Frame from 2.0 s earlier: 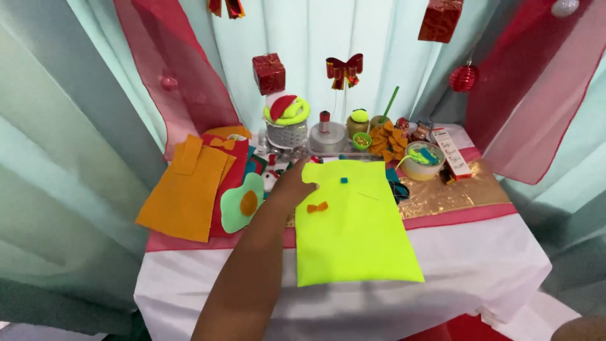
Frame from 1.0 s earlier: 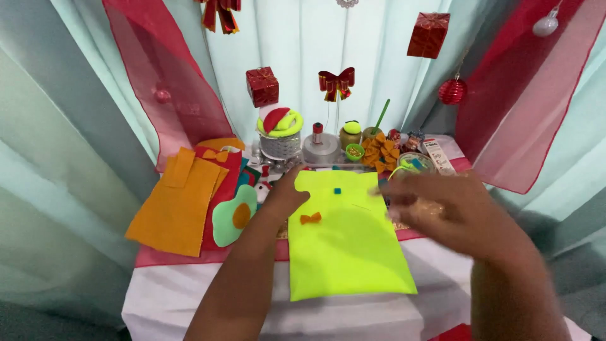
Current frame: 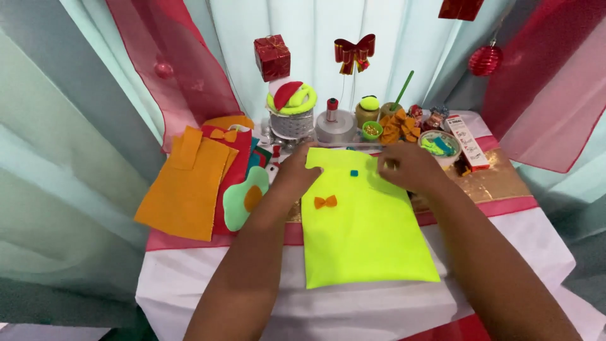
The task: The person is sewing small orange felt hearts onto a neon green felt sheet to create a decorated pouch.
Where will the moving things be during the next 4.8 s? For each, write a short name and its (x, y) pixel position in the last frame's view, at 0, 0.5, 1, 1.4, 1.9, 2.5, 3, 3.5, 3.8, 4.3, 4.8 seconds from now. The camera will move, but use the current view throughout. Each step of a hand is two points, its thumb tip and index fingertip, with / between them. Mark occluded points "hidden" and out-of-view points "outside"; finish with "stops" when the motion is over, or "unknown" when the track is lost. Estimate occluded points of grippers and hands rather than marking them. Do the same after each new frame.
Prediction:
neon green felt pouch: (362, 220) (363, 225) (365, 229) (373, 237) (374, 231) (377, 189) (362, 190) (360, 185) (358, 189) (357, 190) (366, 194)
small orange felt bow: (325, 202) (325, 202) (325, 202) (328, 231) (335, 208) (361, 198) (359, 204) (359, 212) stops
sewing needle with thread: (423, 150) (451, 121) (533, 120) (437, 130) (432, 132) hidden hidden (361, 198) (363, 197) hidden hidden
left hand: (326, 171)/(320, 147) (333, 185)/(336, 162) (336, 185)/(329, 182) (333, 214)/(326, 199) (333, 187)/(347, 182) (349, 182)/(351, 174) (350, 190)/(349, 186) (360, 201)/(356, 191) (360, 202)/(355, 189) (355, 207)/(348, 193) (355, 206)/(349, 194)
right hand: (377, 168)/(382, 163) (454, 118)/(456, 118) (534, 117)/(536, 118) (445, 124)/(440, 126) (435, 131)/(434, 129) (439, 130)/(437, 131) (378, 175)/(372, 176) (365, 196)/(365, 199) (366, 195)/(365, 201) (368, 195)/(369, 198) (389, 189)/(377, 195)

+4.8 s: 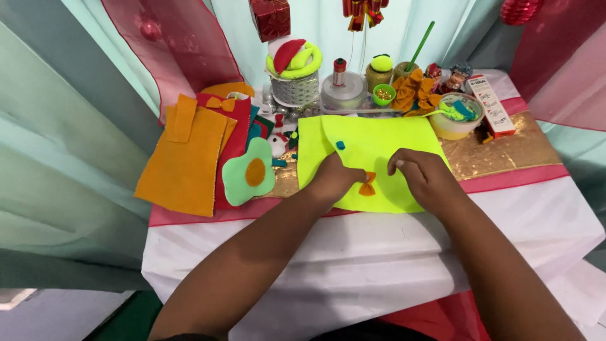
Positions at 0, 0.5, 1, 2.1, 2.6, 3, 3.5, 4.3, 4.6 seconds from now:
right hand: (400, 157)/(385, 164) (409, 163)/(393, 153) (391, 172)/(389, 170) (382, 179)/(381, 176) (385, 178)/(382, 175) (384, 179)/(381, 176) (382, 182)/(380, 178) (379, 183)/(379, 174) (384, 179)/(383, 173)

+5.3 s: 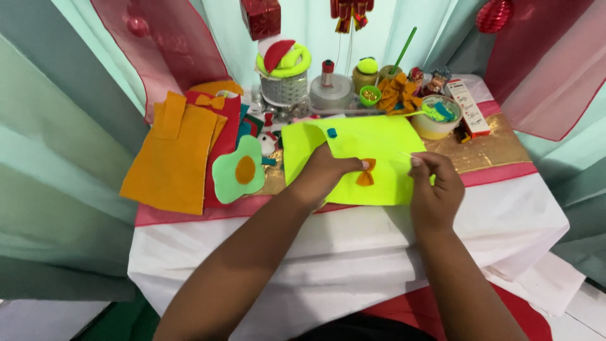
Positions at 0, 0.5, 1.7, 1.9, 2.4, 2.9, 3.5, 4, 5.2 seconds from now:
neon green felt pouch: (365, 154) (365, 154) (363, 165) (364, 167) (369, 169) (370, 167) (364, 176) (345, 172) (375, 211)
small orange felt bow: (365, 172) (380, 174) (370, 188) (369, 191) (378, 194) (383, 193) (470, 173) (464, 177) (464, 177)
sewing needle with thread: (407, 154) (388, 177) (388, 177) hidden hidden hidden hidden hidden hidden
left hand: (365, 166)/(356, 146) (369, 163)/(354, 147) (360, 183)/(348, 168) (366, 181)/(354, 169) (373, 181)/(361, 170) (364, 185)/(362, 176) (355, 195)/(360, 187) (378, 199)/(367, 181) (345, 214)/(336, 193)
right hand: (414, 159)/(411, 158) (400, 172)/(401, 176) (392, 174)/(394, 179) (454, 154)/(451, 159) (485, 155)/(479, 153) (385, 199)/(395, 172) (467, 174)/(462, 163) (378, 244)/(399, 184) (403, 234)/(408, 196)

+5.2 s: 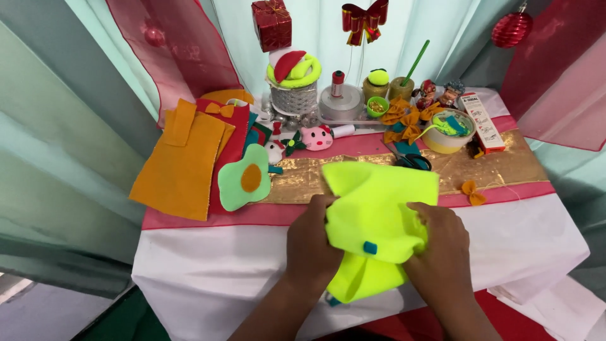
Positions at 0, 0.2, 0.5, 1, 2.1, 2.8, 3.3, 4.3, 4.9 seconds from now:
neon green felt pouch: (377, 223) (383, 237) (393, 248) (377, 243) (378, 266) (399, 258) (375, 260) (385, 269) (415, 219)
left hand: (345, 225)/(337, 203) (353, 228)/(349, 213) (367, 232)/(361, 218) (359, 193)/(358, 196) (339, 271)/(373, 255) (352, 224)/(358, 199) (339, 202)/(342, 214) (325, 200)/(330, 205) (349, 228)/(359, 192)
right hand: (405, 248)/(412, 209) (422, 242)/(410, 210) (421, 231)/(417, 212) (408, 239)/(400, 218) (415, 243)/(401, 237) (444, 227)/(428, 203) (410, 244)/(410, 213) (424, 236)/(388, 227) (462, 229)/(456, 228)

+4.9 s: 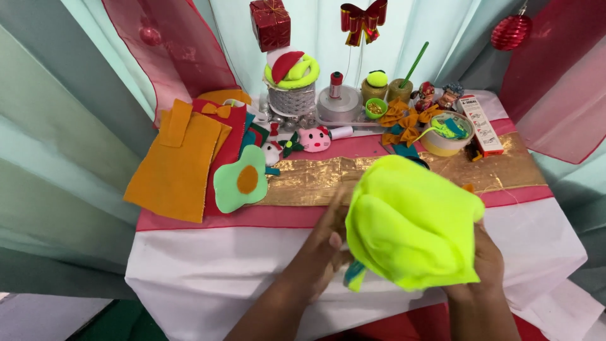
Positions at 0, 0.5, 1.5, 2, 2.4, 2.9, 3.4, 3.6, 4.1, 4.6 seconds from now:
neon green felt pouch: (413, 224) (418, 246) (426, 300) (363, 215) (355, 202) (366, 205) (366, 213) (366, 212) (370, 213) (424, 200)
small orange felt bow: (469, 189) (469, 189) (469, 189) (469, 189) (460, 176) (370, 177) (377, 183) hidden hidden hidden
left hand: (345, 234)/(357, 196) (339, 228)/(362, 209) (327, 248)/(383, 272) (376, 197)/(358, 191) (378, 211)/(362, 203) (376, 218)/(370, 209) (379, 200)/(369, 197) (380, 201)/(366, 199) (379, 211)/(367, 203) (360, 174)/(371, 131)
right hand: (460, 233)/(454, 232) (446, 251)/(436, 248) (450, 273)/(436, 267) (473, 172)/(468, 166) (464, 183)/(463, 180) (379, 177)/(370, 176) (396, 186)/(396, 199) (398, 191)/(393, 202) (397, 216)/(395, 203) (462, 181)/(472, 158)

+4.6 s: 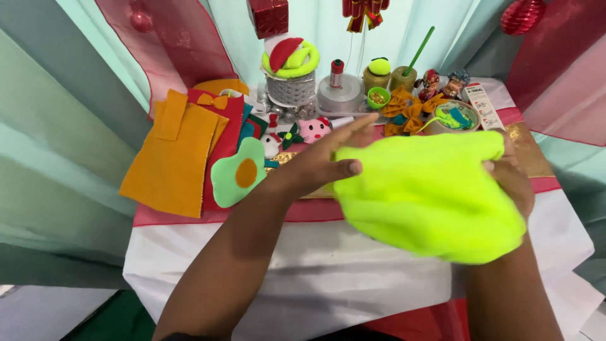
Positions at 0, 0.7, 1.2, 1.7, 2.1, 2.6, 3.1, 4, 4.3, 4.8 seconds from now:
neon green felt pouch: (431, 193) (392, 169) (386, 179) (379, 164) (417, 169) (328, 163) (397, 176) (430, 167) (373, 179) (404, 172)
left hand: (365, 169)/(375, 122) (362, 144)/(363, 141) (336, 130)/(341, 118) (346, 148)/(343, 108) (406, 198)/(386, 133) (328, 129)/(334, 149) (367, 177)/(359, 144) (363, 159)/(363, 118) (347, 138)/(349, 134) (328, 125)/(329, 128)
right hand: (470, 173)/(480, 149) (441, 176)/(419, 153) (415, 174)/(442, 135) (395, 189)/(409, 148) (434, 166)/(451, 173) (323, 234)/(329, 208) (408, 166)/(431, 144) (465, 190)/(491, 175) (423, 208)/(460, 160) (463, 166)/(469, 148)

